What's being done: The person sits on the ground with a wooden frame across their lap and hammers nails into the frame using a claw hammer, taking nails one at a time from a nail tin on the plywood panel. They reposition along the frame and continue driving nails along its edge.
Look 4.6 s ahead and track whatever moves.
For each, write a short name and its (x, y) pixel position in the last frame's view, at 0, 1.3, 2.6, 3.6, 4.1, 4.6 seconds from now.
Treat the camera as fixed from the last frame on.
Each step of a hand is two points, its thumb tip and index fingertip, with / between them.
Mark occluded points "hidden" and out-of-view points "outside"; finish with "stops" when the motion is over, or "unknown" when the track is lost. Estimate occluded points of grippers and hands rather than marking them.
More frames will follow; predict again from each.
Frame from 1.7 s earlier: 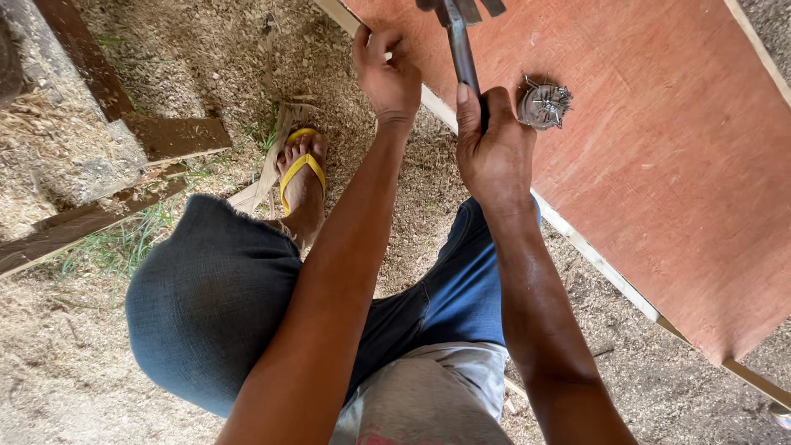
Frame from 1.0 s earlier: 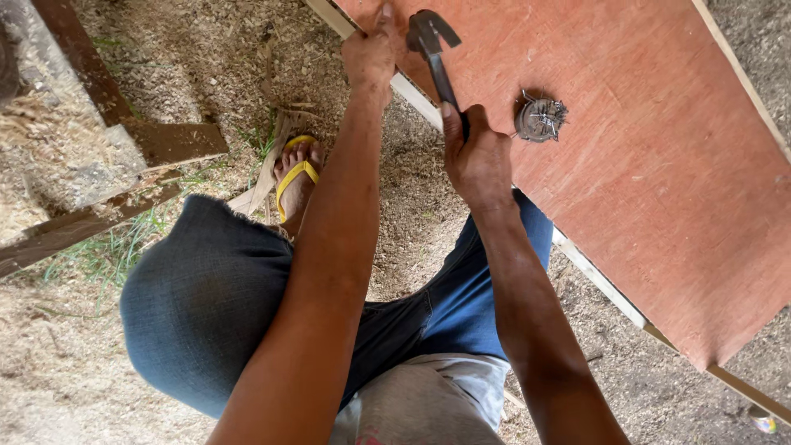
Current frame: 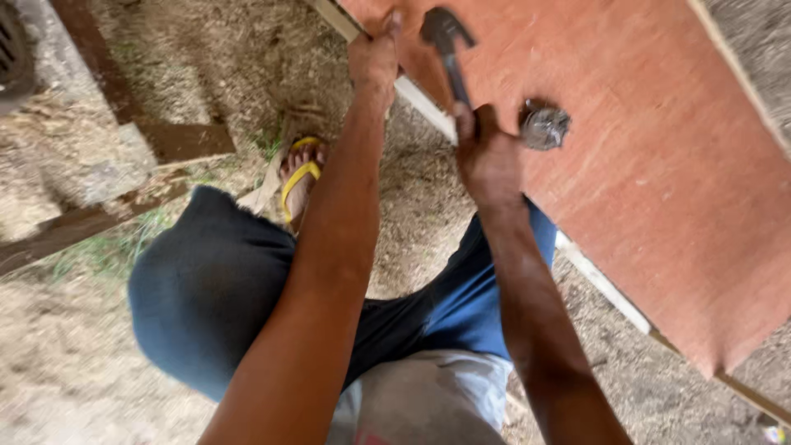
claw hammer: (454, 72) (616, 161) (588, 166) (485, 123) (485, 128) (497, 126)
small round nail tin: (544, 126) (557, 137) (542, 141) stops
left hand: (398, 11)/(397, 15) (548, 143)/(554, 83) (519, 47)/(519, 49) (436, 69)/(441, 75) (448, 93)/(449, 78) (447, 87)/(449, 84)
right hand: (461, 112)/(473, 127) (605, 176)/(597, 204) (576, 177)/(574, 199) (479, 154)/(486, 170) (477, 158)/(485, 174) (489, 161)/(499, 175)

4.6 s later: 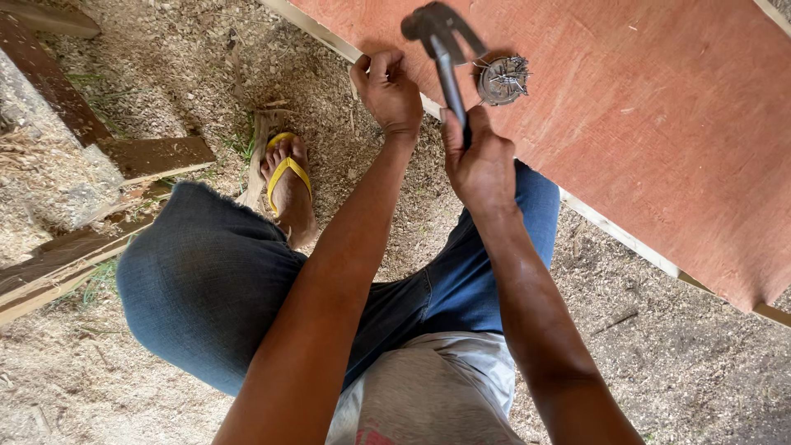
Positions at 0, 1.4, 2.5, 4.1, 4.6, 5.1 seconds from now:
claw hammer: (447, 74) (471, 74) (441, 77) (581, 93) stops
left hand: (400, 48)/(400, 44) (379, 12)/(389, 46) (384, 8)/(391, 33) unknown
right hand: (445, 113)/(462, 127) (462, 120)/(475, 109) (451, 110)/(470, 122) (579, 109)/(550, 142) (582, 95)/(555, 131) (582, 93)/(555, 130)

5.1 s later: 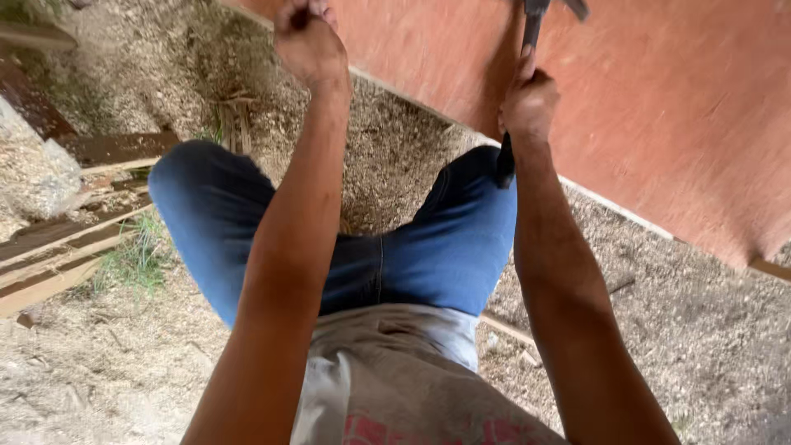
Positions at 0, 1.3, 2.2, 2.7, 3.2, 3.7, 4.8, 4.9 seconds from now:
claw hammer: (529, 42) (533, 44) (536, 49) (535, 47) (417, 84) (421, 75) (406, 68) (419, 60)
left hand: outside (364, 36)/(366, 38) (377, 54)/(378, 46) (379, 57)/(383, 46) (381, 62)/(384, 49) (384, 62)/(389, 49) (379, 9)/(384, 27) (381, 8)/(388, 27)
right hand: (528, 45)/(510, 89) (532, 49)/(516, 90) (534, 50)/(522, 90) (526, 64)/(528, 95) (425, 112)/(444, 121) (429, 109)/(441, 119) (419, 96)/(435, 111) (434, 105)/(447, 117)

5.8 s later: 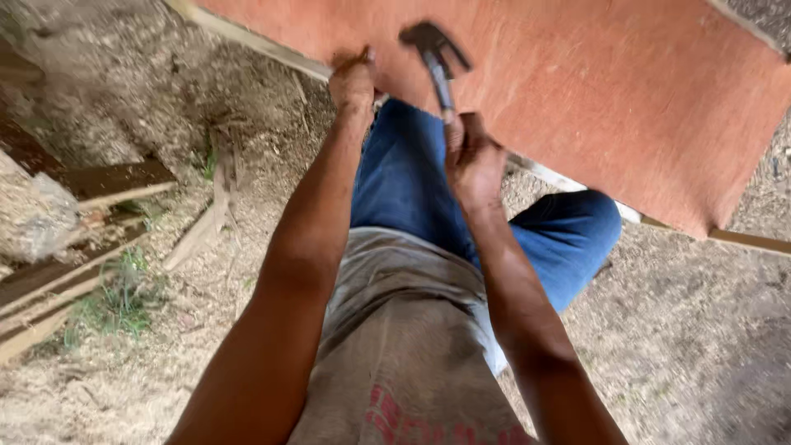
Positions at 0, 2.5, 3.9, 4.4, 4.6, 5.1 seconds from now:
claw hammer: (440, 79) (502, 107) (462, 138) (468, 132) (516, 125) (513, 132)
right hand: (455, 120)/(459, 128) (493, 127)/(501, 145) (463, 161)/(472, 177) (471, 154)/(477, 169) (500, 168)/(502, 168) (488, 164)/(492, 178)

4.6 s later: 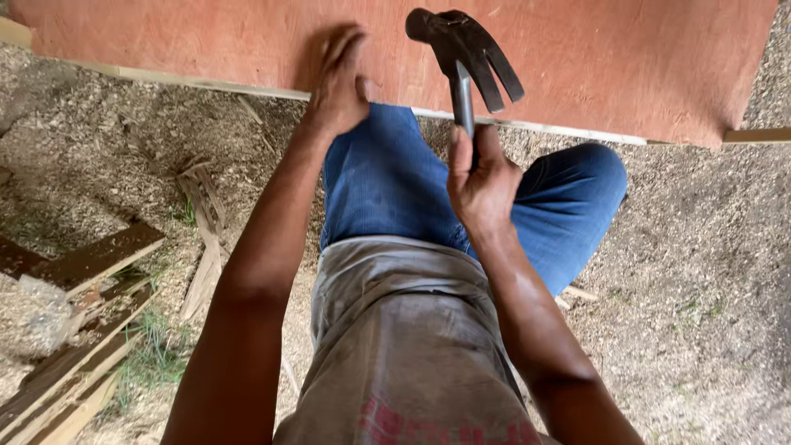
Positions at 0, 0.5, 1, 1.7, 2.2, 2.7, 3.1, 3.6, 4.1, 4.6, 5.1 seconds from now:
claw hammer: (462, 87) (463, 94) (409, 113) (490, 91) (484, 96) (484, 99) (480, 114) (493, 118) (502, 125) (509, 124) (466, 134)
right hand: (458, 137)/(463, 135) (446, 136)/(456, 149) (419, 136)/(436, 138) (484, 116)/(495, 135) (477, 122)/(488, 136) (475, 125)/(488, 139) (474, 139)/(485, 156) (486, 160)/(494, 174) (490, 171)/(497, 186) (491, 164)/(497, 179) (462, 160)/(474, 165)

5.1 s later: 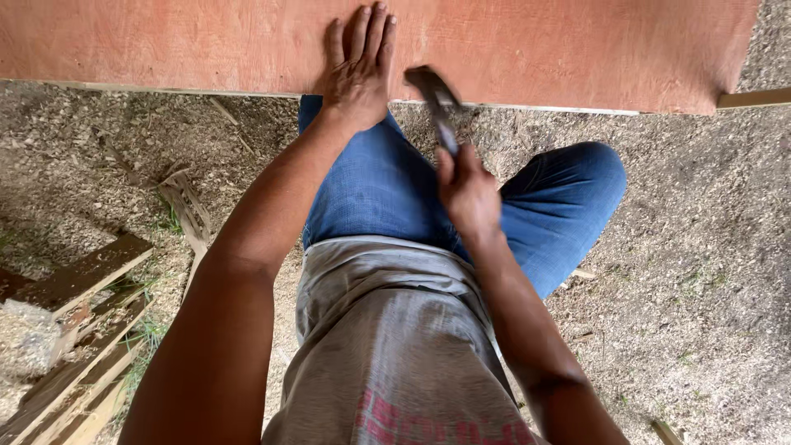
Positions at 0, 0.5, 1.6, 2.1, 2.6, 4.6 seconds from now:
claw hammer: (442, 119) (470, 128) (439, 97) (398, 29) (404, 36) (325, 9)
left hand: (392, 78)/(385, 21) (375, 83)/(386, 18) (400, 83)/(385, 7) unknown
right hand: (440, 146)/(453, 150) (455, 138)/(471, 133) (439, 119)/(458, 135) (396, 56)/(421, 69) (399, 66)/(422, 84) (333, 29)/(359, 59)

